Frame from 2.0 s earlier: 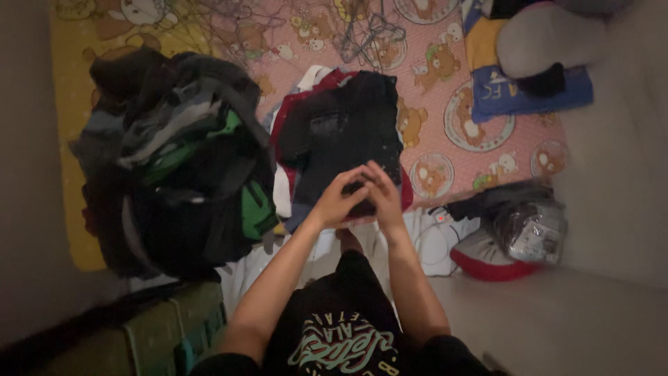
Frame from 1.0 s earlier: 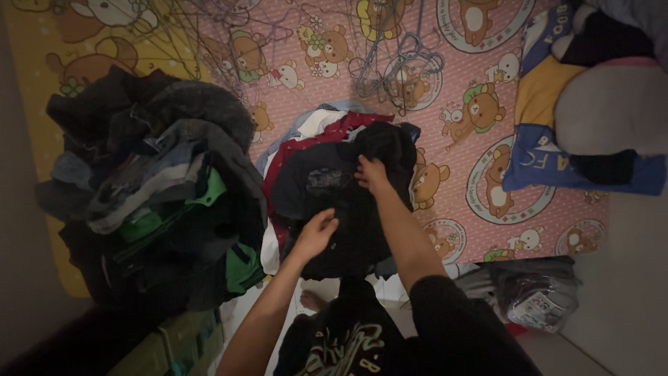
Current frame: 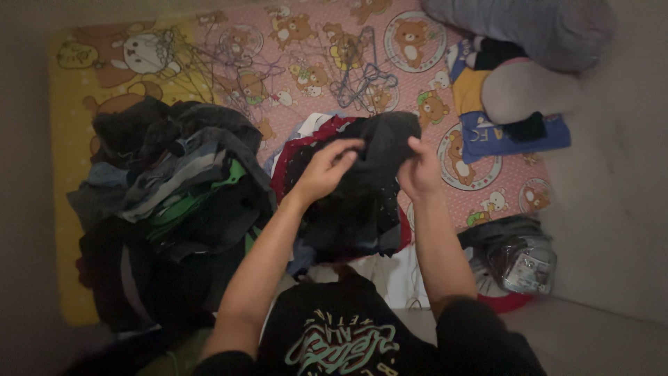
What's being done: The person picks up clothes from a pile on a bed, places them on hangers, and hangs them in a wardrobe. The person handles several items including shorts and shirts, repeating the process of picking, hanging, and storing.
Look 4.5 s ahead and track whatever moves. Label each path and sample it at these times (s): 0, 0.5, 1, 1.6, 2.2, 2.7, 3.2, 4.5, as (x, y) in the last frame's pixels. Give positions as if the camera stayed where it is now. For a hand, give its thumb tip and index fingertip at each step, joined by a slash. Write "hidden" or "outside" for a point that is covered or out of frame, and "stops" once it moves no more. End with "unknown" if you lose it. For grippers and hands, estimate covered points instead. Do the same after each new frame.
black T-shirt with faded print: (365, 172) (379, 198) (377, 222) (350, 204) (333, 187) (321, 157) (312, 154) (330, 201)
blue plastic hanger: (360, 75) (360, 75) (360, 75) (360, 75) (360, 75) (360, 75) (333, 36) (331, 48)
left hand: (353, 158)/(359, 144) (344, 170)/(359, 169) (329, 136)/(342, 146) (306, 145)/(306, 130) (320, 158)/(316, 149) (314, 146)/(309, 144) (312, 143)/(309, 144) (311, 183)/(316, 175)
right hand: (413, 140)/(395, 126) (444, 130)/(449, 129) (536, 98)/(539, 119) (427, 192)/(420, 173) (390, 160)/(387, 154) (328, 132)/(326, 131) (317, 101)/(316, 107) (381, 126)/(341, 143)

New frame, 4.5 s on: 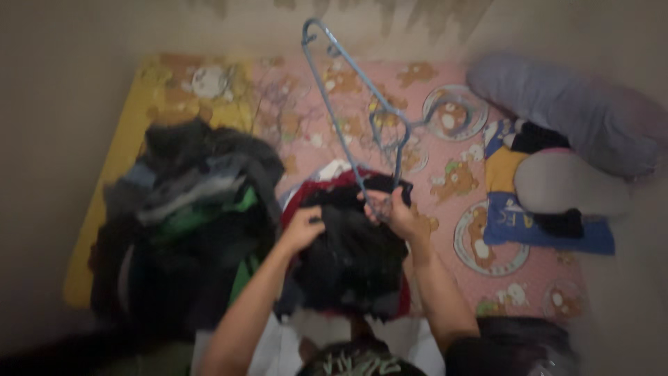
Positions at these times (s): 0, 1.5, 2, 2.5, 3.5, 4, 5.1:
black T-shirt with faded print: (339, 251) (273, 313) (286, 311) (313, 244) (301, 236) (299, 244) (304, 258)
blue plastic hanger: (365, 115) (386, 267) (373, 251) (364, 164) (279, 118) (288, 133) (288, 133)
silver wire hanger with blue tip: hidden hidden hidden hidden (370, 139) (378, 140) (324, 206)
left hand: (324, 228)/(331, 220) (237, 282)/(233, 274) (282, 266)/(278, 258) (349, 224)/(345, 220) (350, 214)/(349, 211) (352, 224)/(348, 225) (323, 205)/(322, 210)
right hand: (402, 187)/(360, 194) (472, 252)/(440, 262) (449, 235)/(439, 249) (388, 182)/(383, 180) (299, 142)/(303, 145) (370, 164)/(392, 150) (335, 252)/(347, 207)

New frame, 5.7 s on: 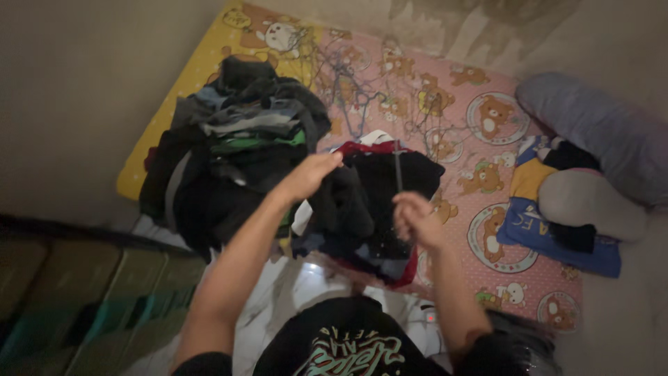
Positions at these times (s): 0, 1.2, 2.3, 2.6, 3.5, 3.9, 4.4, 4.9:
black T-shirt with faded print: (339, 204) (286, 198) (278, 221) (253, 223) (261, 211) (266, 200) (239, 220) (215, 230)
silver wire hanger with blue tip: (399, 183) (390, 125) (315, 166) (315, 176) (208, 163) (216, 157) (169, 188) (154, 171)
left hand: (335, 158)/(339, 170) (277, 160)/(263, 163) (302, 166)/(297, 152) (313, 160)/(287, 146) (196, 144)/(172, 154) (208, 151)/(189, 163) (148, 174)/(130, 191) (126, 230)/(105, 214)
right hand: (405, 209)/(397, 200) (369, 142)/(367, 127) (359, 194)/(362, 192) (336, 199)/(327, 203) (319, 132)/(317, 121) (285, 119)/(279, 111) (262, 147)/(267, 140) (215, 145)/(211, 138)

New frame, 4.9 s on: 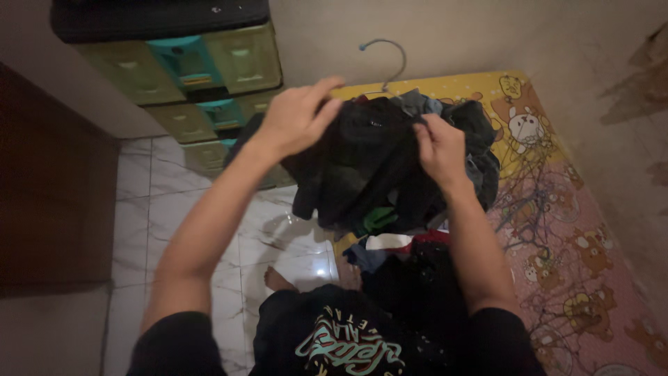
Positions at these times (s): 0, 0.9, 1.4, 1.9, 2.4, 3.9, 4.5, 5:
black T-shirt with faded print: (355, 162) (310, 173) (286, 166) (259, 165) (243, 159) (93, 263) outside outside
silver wire hanger with blue tip: (381, 96) (310, 107) (289, 91) (237, 101) (185, 87) outside outside outside
left hand: (335, 104)/(336, 86) (256, 135)/(260, 121) (177, 172)/(176, 160) (176, 146)/(171, 134) (126, 150)/(128, 137) outside outside outside
right hand: (417, 124)/(420, 118) (369, 137)/(366, 125) (363, 105)/(375, 107) (326, 100)/(338, 99) (327, 102)/(331, 93) (57, 149)/(51, 143) outside outside

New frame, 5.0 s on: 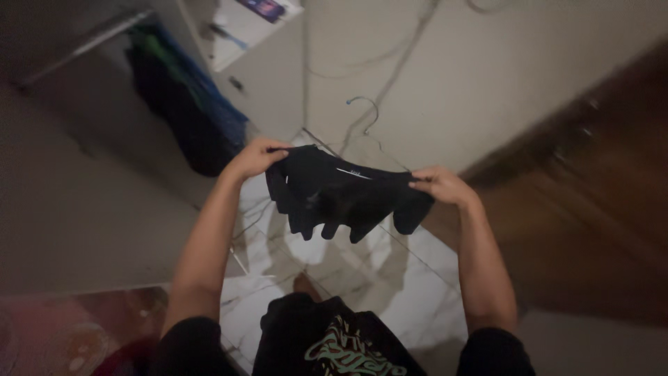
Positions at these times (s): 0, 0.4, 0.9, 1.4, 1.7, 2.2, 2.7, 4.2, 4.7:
black T-shirt with faded print: (342, 198) (270, 158) (160, 157) (108, 134) (61, 109) (40, 102) (32, 101) (143, 114) (143, 114)
silver wire hanger with blue tip: (363, 146) (280, 108) (134, 113) (33, 64) (2, 40) outside (4, 59) hidden hidden
left hand: (285, 155)/(293, 148) (206, 115)/(210, 108) (52, 139)/(36, 125) (64, 93)/(51, 103) (45, 75)/(17, 69) (40, 87)/outside (52, 94)/(5, 66) (115, 162)/(87, 162) (228, 284)/(195, 299)
right hand: (412, 185)/(408, 181) (338, 146)/(336, 145) (209, 155)/(189, 148) (100, 121)/(74, 102) (67, 97)/(40, 83) (55, 107)/(46, 105) (80, 120)/(81, 121) (110, 154)/(90, 158) (218, 279)/(192, 292)

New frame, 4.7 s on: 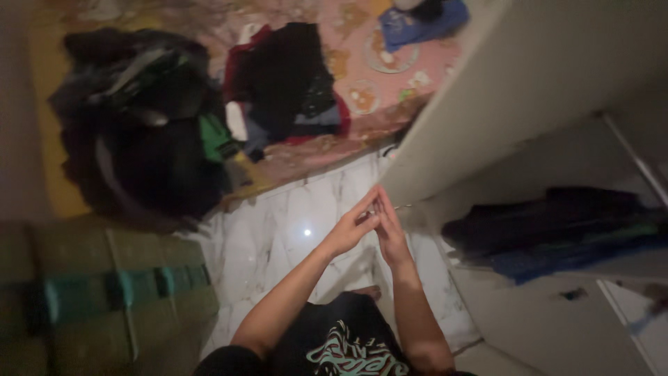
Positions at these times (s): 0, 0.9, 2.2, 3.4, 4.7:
thin dark wire hanger: hidden hidden outside outside (272, 21)
left hand: (376, 219)/(375, 190) (254, 236)/(252, 212) (274, 23)/(274, 21) (262, 12)/(261, 17) outside
right hand: (383, 212)/(380, 190) (258, 231)/(255, 207) (278, 14)/(277, 19) outside/(276, 0) outside

